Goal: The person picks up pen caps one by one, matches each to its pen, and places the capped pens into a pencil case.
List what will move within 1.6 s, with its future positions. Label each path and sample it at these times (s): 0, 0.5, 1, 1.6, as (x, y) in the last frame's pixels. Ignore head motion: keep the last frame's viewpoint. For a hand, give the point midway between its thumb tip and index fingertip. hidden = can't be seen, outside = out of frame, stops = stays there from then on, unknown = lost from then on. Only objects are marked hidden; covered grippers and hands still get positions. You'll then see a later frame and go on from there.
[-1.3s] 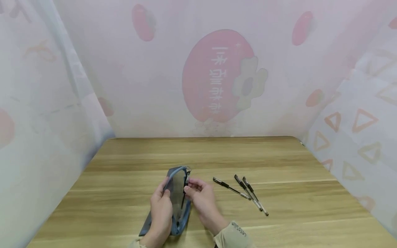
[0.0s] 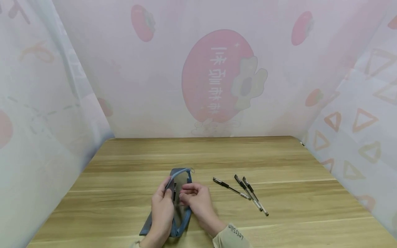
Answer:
right hand: (175, 191) (178, 188) (179, 188) (187, 180)

